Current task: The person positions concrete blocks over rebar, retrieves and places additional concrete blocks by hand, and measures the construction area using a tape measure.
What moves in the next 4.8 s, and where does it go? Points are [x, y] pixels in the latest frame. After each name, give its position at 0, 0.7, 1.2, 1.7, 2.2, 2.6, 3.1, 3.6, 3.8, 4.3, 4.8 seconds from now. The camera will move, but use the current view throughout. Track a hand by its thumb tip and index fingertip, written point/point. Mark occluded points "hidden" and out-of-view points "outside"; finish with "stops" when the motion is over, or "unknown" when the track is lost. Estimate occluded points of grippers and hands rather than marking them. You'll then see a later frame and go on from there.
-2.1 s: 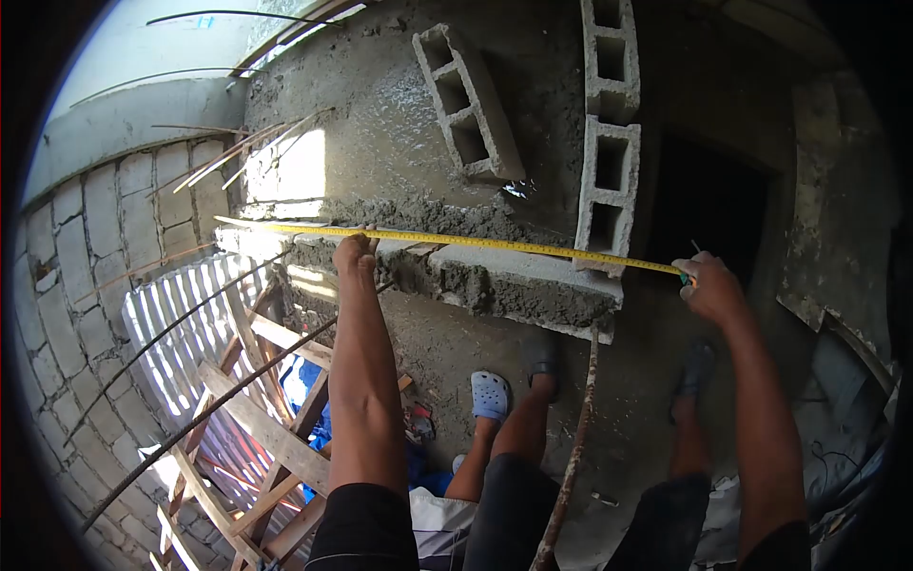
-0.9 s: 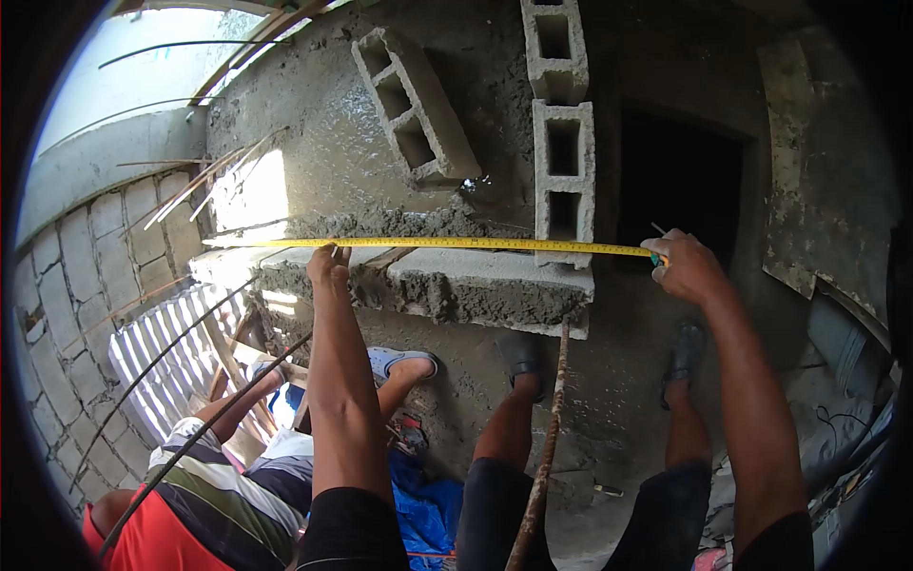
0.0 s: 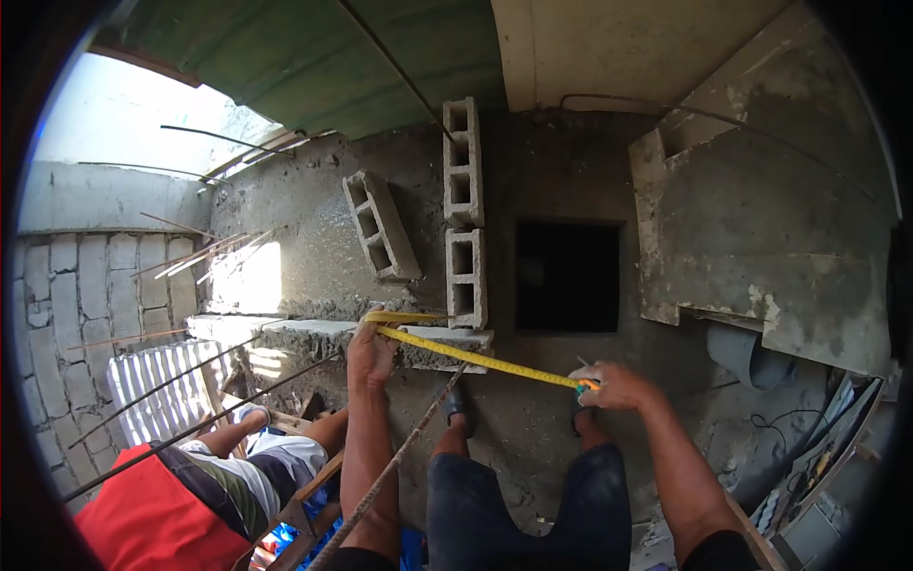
tape measure with yellow blade: [586, 385] [707, 478] [731, 487] [732, 444] [714, 279] [651, 102] [578, 38] outside outside outside outside
left hand: [371, 318]/[382, 307] [418, 455]/[413, 444] [440, 456]/[413, 437] [412, 449]/[406, 440] [402, 455]/[399, 450] [469, 433]/[455, 436] [338, 254]/[339, 266] [361, 334]/[338, 341] [375, 361]/[357, 367] [381, 441]/[383, 445] [195, 122]/[197, 146]
right hand: [585, 402]/[575, 376] [702, 483]/[694, 468] [723, 483]/[719, 471] [723, 443]/[720, 424] [688, 259]/[685, 261] [629, 98]/[635, 107] [565, 35]/[560, 40] outside outside outside outside

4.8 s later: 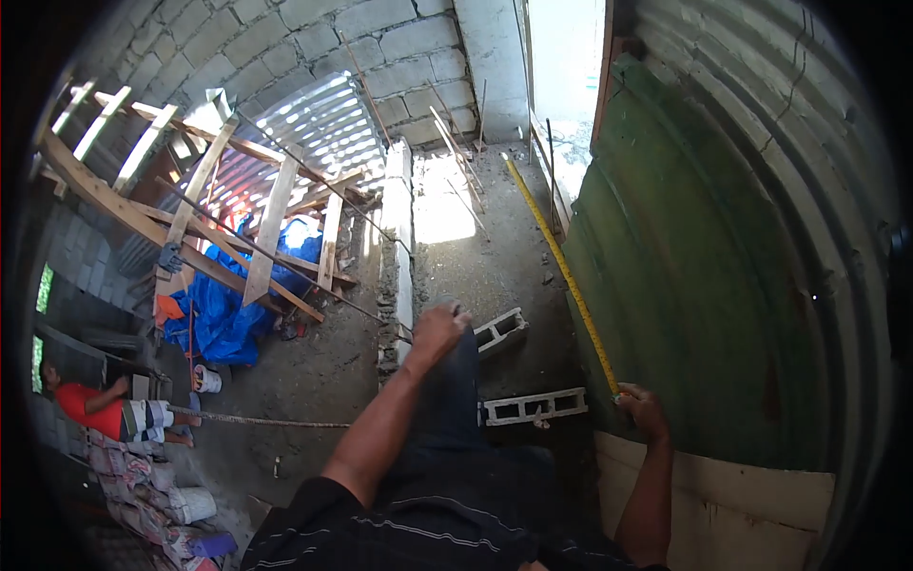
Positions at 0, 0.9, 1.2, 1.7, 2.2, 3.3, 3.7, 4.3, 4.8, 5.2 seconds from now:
tape measure with yellow blade: [625, 404] [646, 436] [649, 382] [606, 330] [575, 335] [575, 348] [572, 347] [570, 372] [564, 372] [561, 379]
left hand: [466, 318]/[457, 310] [530, 224]/[532, 228] [542, 229]/[545, 233] [522, 214]/[525, 216] [529, 233]/[531, 234] [515, 223]/[517, 222] [511, 216]/[512, 215] [504, 210]/[505, 210] stops
right hand: [622, 401]/[620, 387] [631, 466]/[652, 457] [641, 412]/[659, 398] [619, 411]/[631, 405] [567, 361]/[581, 356] [563, 395]/[572, 391] [560, 408]/[568, 403] [558, 399]/[569, 398] [552, 407]/[559, 403] [550, 409]/[557, 405]

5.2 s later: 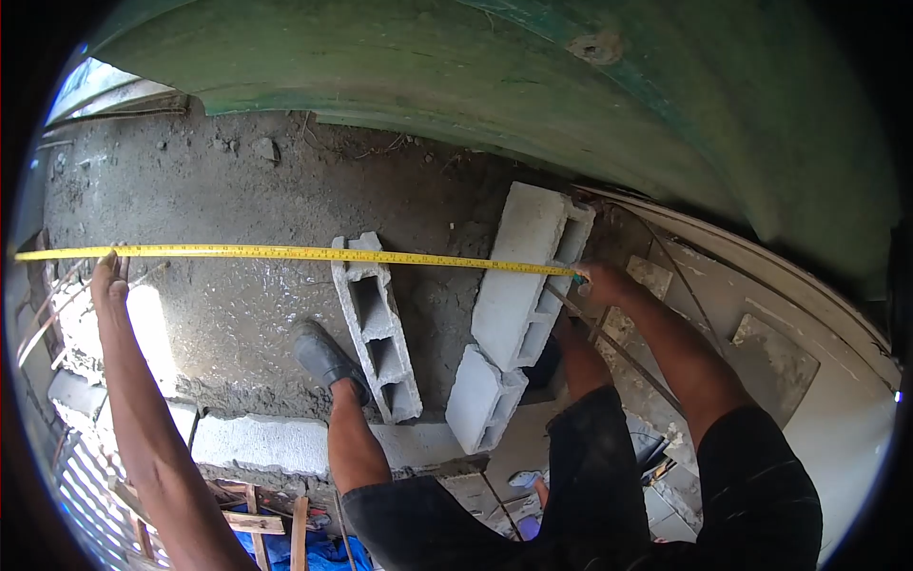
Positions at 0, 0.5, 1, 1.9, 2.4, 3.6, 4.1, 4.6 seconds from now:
tape measure with yellow blade: [582, 277] [581, 279] [621, 300] [641, 410] [657, 517] hidden hidden hidden
left hand: [111, 251]/[112, 245] [110, 252]/[110, 246] [158, 290]/[160, 268] outside unknown
right hand: [584, 291]/[576, 268] [584, 294]/[577, 270] [606, 296]/[599, 256] [634, 434]/[644, 360] [655, 537]/[637, 515] unknown

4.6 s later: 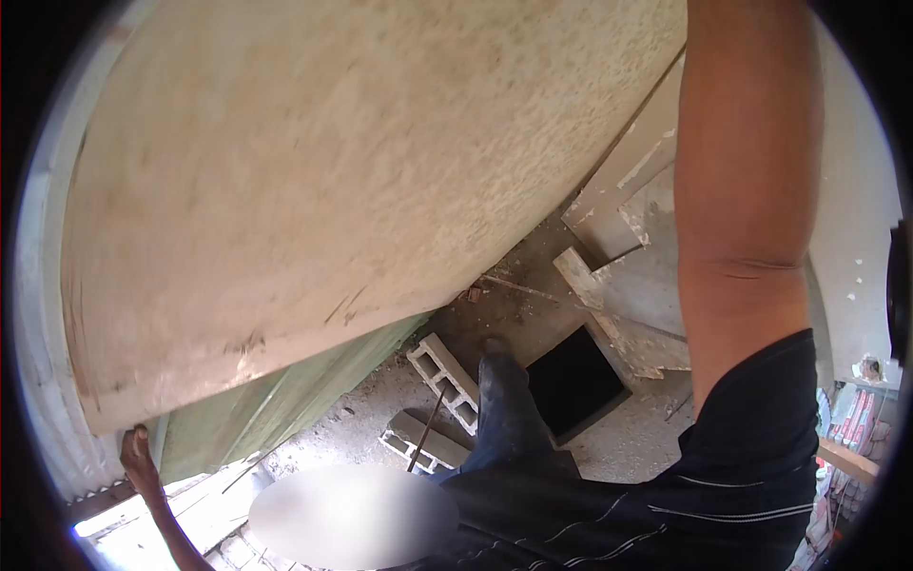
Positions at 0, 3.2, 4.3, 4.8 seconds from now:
left hand: [138, 428]/[141, 438] outside/[445, 567] [700, 538]/[702, 535] outside

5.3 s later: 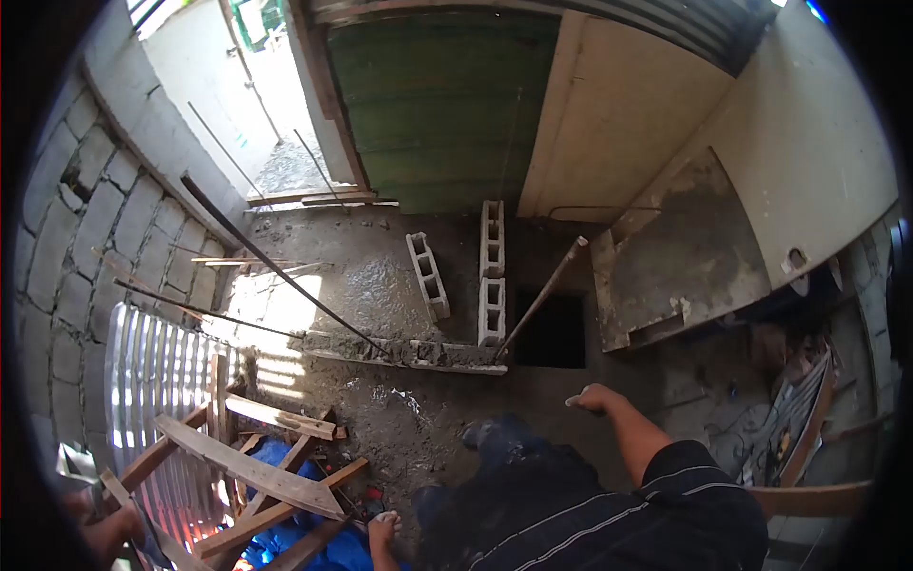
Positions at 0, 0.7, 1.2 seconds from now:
left hand: [389, 511]/[393, 513] [367, 499]/[363, 497] [390, 489]/[386, 483]
right hand: [568, 405]/[585, 407] [567, 544]/[569, 551] [595, 511]/[595, 519]

